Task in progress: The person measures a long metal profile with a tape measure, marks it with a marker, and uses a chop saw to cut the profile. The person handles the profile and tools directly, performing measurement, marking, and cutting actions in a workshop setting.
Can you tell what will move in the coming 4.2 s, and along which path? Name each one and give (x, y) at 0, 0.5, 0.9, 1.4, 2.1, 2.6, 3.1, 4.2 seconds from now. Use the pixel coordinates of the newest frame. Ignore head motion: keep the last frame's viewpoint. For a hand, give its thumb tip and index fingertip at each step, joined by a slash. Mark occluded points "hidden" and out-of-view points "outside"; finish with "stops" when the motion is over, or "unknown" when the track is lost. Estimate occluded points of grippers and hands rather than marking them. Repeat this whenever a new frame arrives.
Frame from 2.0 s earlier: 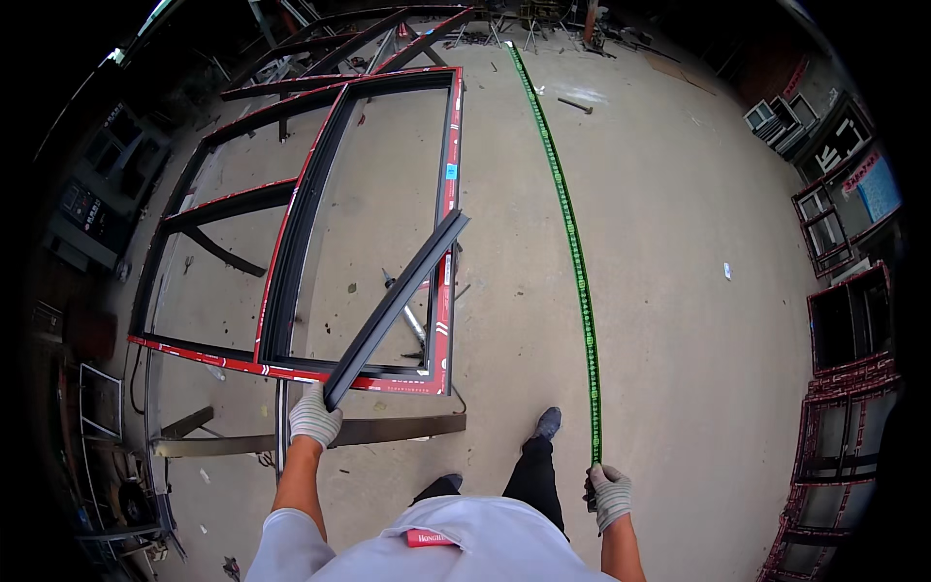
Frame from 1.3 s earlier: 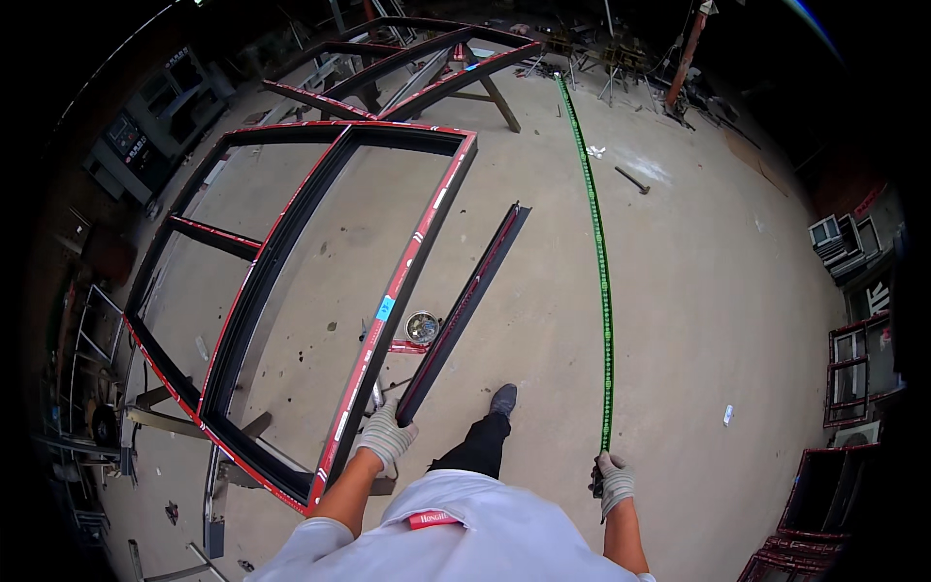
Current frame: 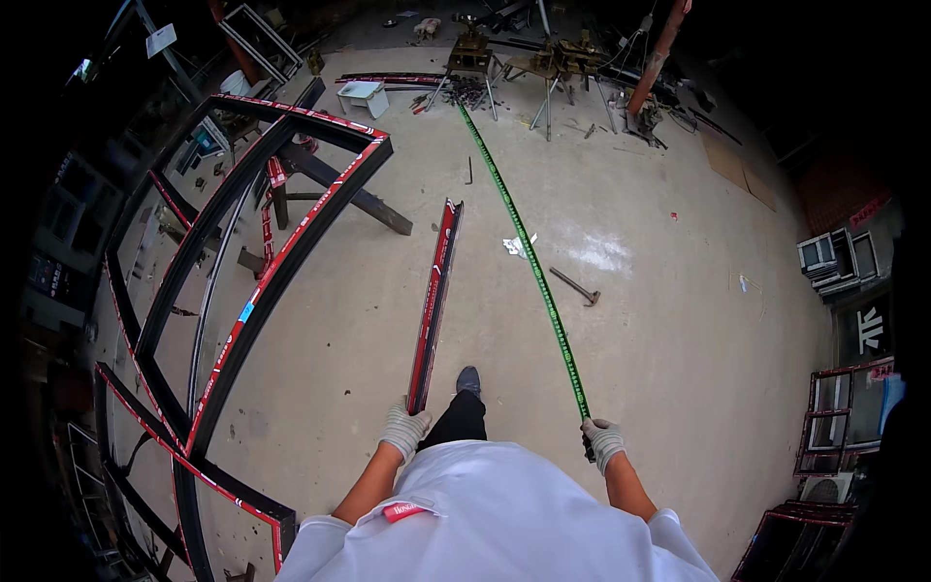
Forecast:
tape measure with green blade: (591, 441) (602, 307) (584, 162) (543, 114) (483, 48) (446, 45) (424, 40) (479, 71)
short black metal profile with red film: (435, 306) (452, 105) (433, 59) (401, 33) (377, 20) (376, 52) (385, 50) (406, 48)
left hand: (426, 411)/(421, 403) (458, 203)/(452, 200) (454, 128)/(450, 132) (415, 79)/(415, 82) (396, 48)/(396, 50) (397, 69)/(398, 71) (402, 65)/(405, 68) (387, 78)/(387, 83)
right hand: (585, 422)/(584, 430) (592, 286)/(592, 294) (570, 153)/(574, 160) (532, 111)/(534, 115) (475, 50)/(477, 51) (443, 49)/(443, 50) (424, 44)/(423, 45) (474, 70)/(476, 74)

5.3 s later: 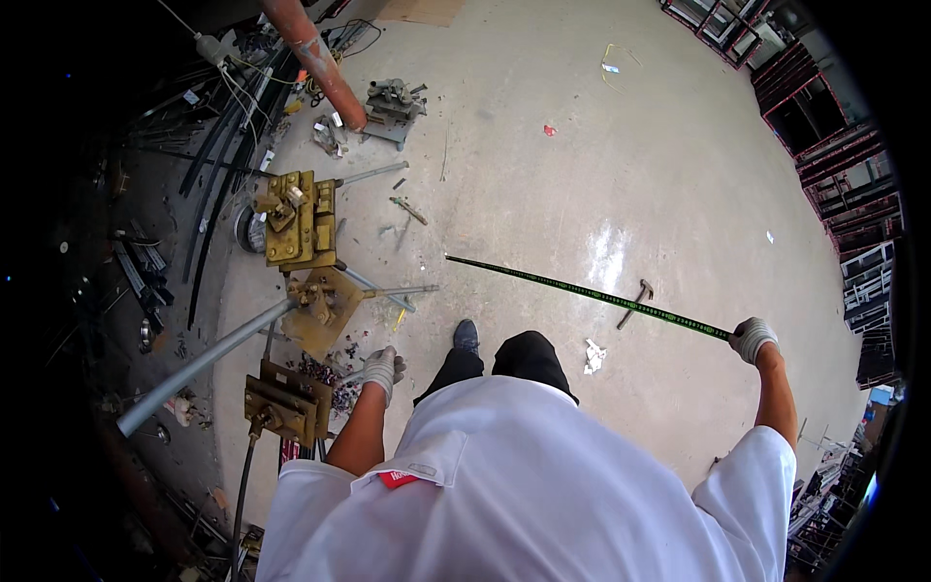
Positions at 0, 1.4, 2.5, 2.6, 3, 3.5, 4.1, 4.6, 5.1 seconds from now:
tape measure with green blade: (740, 338) (566, 21) outside outside outside outside outside outside outside
left hand: (391, 345)/(394, 349) (395, 7)/(396, 12) outside outside outside outside outside outside outside
right hand: (732, 340)/(737, 341) (554, 19)/(557, 21) outside outside outside outside outside outside outside

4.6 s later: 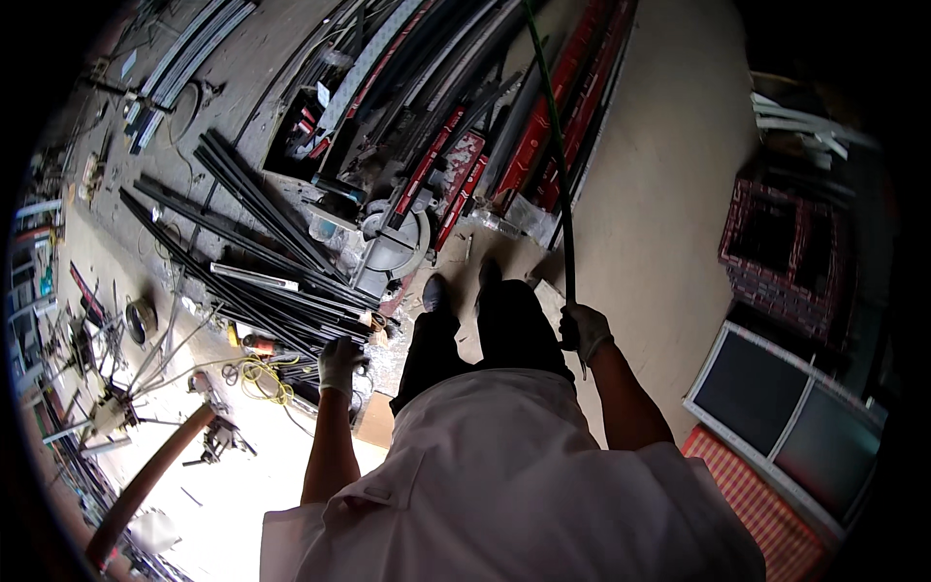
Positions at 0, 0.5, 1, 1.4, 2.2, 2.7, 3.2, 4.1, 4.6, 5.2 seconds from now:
tape measure with green blade: (569, 329) (553, 224) (498, 208) (477, 195) (460, 184) (460, 183) (463, 179) (467, 177) (465, 181) (459, 185)
short black metal profile with red film: (429, 160) (429, 160) (429, 160) (425, 169) (416, 187) (415, 196) (417, 193) (455, 201) stops
left hand: (351, 338)/(354, 343) (422, 342)/(428, 345) (429, 242)/(421, 241) (413, 213)/(401, 203) (413, 236)/(397, 235) (410, 247)/(396, 246) (422, 248)/(394, 236) (445, 244)/(430, 235) stops
right hand: (568, 303)/(564, 314) (541, 199)/(541, 208) (489, 191)/(491, 197) (465, 178)/(467, 184) (443, 170)/(443, 175) (441, 169)/(440, 173) (446, 166)/(446, 171) (450, 164)/(449, 167) (446, 167)/(446, 170) (440, 171)/(438, 172)

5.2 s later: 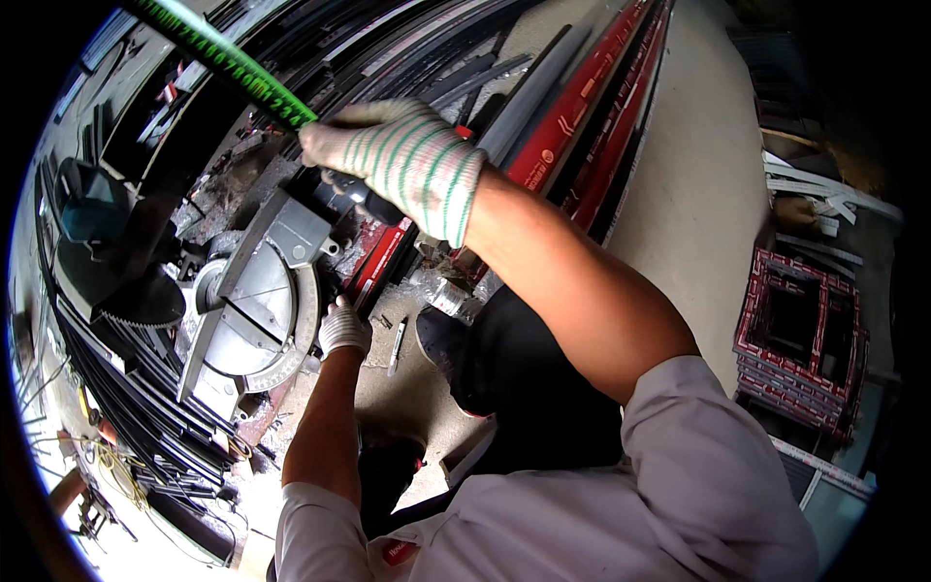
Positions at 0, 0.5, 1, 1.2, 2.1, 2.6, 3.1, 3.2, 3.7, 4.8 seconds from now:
tape measure with green blade: (364, 192) (361, 191) (383, 186) (386, 184) (405, 165) (424, 154) (415, 161) (416, 160) (373, 196) (314, 271)
short black metal profile with red film: (381, 256) (383, 260) (387, 253) (386, 258) (408, 244) (418, 201) (406, 209) (398, 204) (413, 249) (450, 339)
left hand: (364, 322)/(341, 303) (364, 327)/(345, 307) (362, 327)/(340, 311) (370, 331)/(343, 310) (391, 324)/(364, 303) (411, 267)/(374, 244) (396, 251)/(375, 251) (391, 247)/(369, 247) (417, 312)/(390, 297) (335, 326)/(325, 309)
right hand: (298, 135)/(300, 144) (302, 133)/(307, 146) (319, 125)/(322, 141) (324, 133)/(326, 150) (350, 105)/(347, 126) (384, 89)/(375, 113) (368, 87)/(366, 111) (369, 86)/(368, 109) (306, 127)/(309, 134) (215, 256)/(220, 238)

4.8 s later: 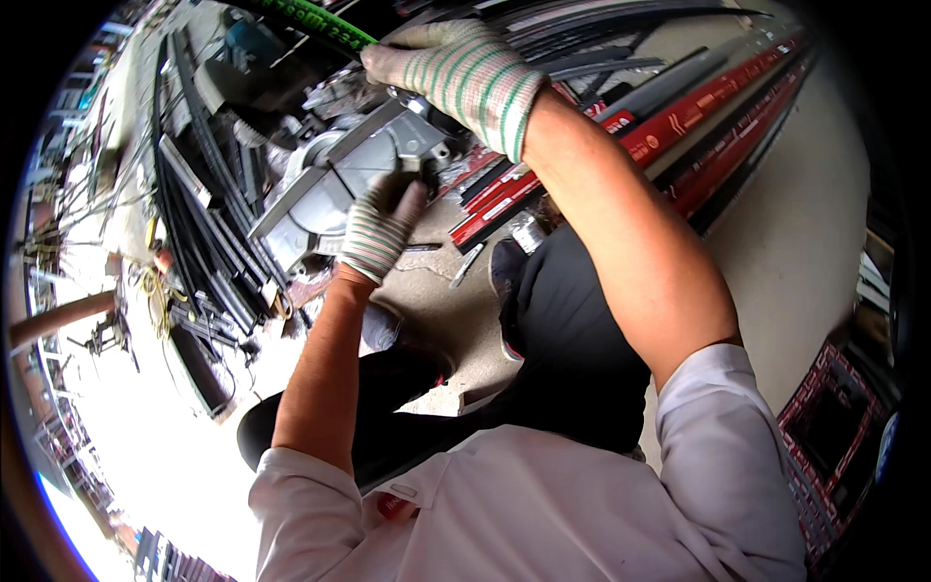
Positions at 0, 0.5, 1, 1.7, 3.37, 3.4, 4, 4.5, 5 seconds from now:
tape measure with green blade: (429, 109) (307, 248) (317, 258) (326, 276) (374, 298) (378, 298) (339, 278) (332, 274) (358, 251)
short black metal profile with red film: (509, 189) (509, 189) (509, 189) (509, 189) (559, 142) (570, 140) (770, 200) (670, 290) (697, 289)
left hand: (423, 191)/(420, 180) (264, 264)/(290, 253) (292, 280)/(303, 271) (275, 314)/(262, 290) (313, 309)/(303, 317) (313, 309)/(303, 316) (288, 300)/(282, 310) (290, 297)/(288, 312) (307, 278)/(303, 292)
right hand: (363, 64)/(367, 65) (297, 254)/(306, 244) (307, 274)/(316, 267) (332, 278)/(346, 253) (493, 175)/(510, 180) (495, 167)/(510, 172) (747, 216)/(738, 216) (628, 319)/(621, 325) (655, 219)/(657, 218)

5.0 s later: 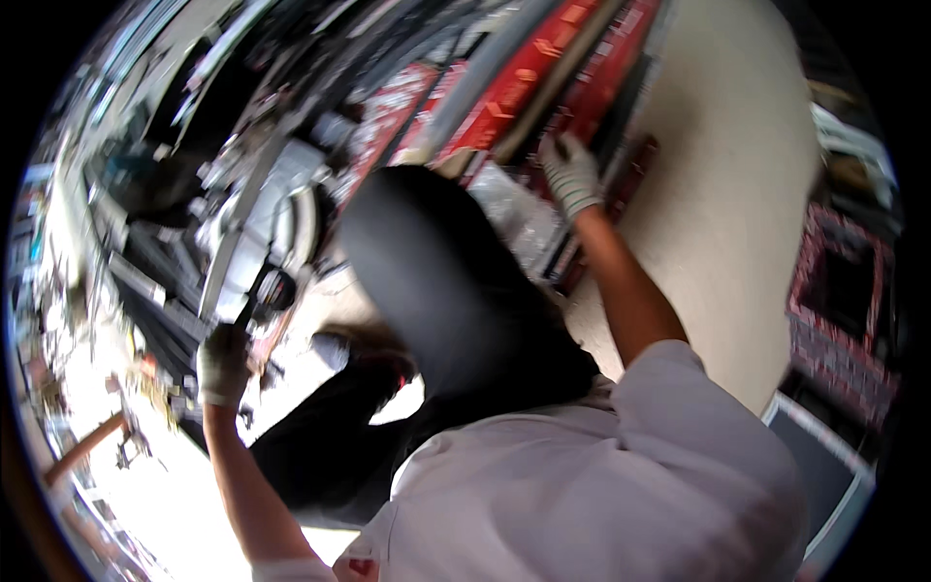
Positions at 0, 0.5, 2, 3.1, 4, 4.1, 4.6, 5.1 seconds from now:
tape measure with green blade: (274, 291) (257, 289) (354, 278) (380, 279) (356, 278) stops
left hand: (239, 330)/(242, 343) (252, 304)/(256, 294) (295, 371)/(297, 380) (298, 367)/(295, 365) (201, 405)/(207, 401) (224, 394)/(229, 387) (238, 385)/(242, 387) (231, 390)/(237, 392)
right hand: (540, 144)/(546, 143) (274, 308)/(227, 271) (352, 286)/(356, 278) (406, 159)/(414, 149) (511, 199)/(519, 184) (514, 203)/(520, 190) (471, 156)/(505, 154) (492, 159)/(522, 153)

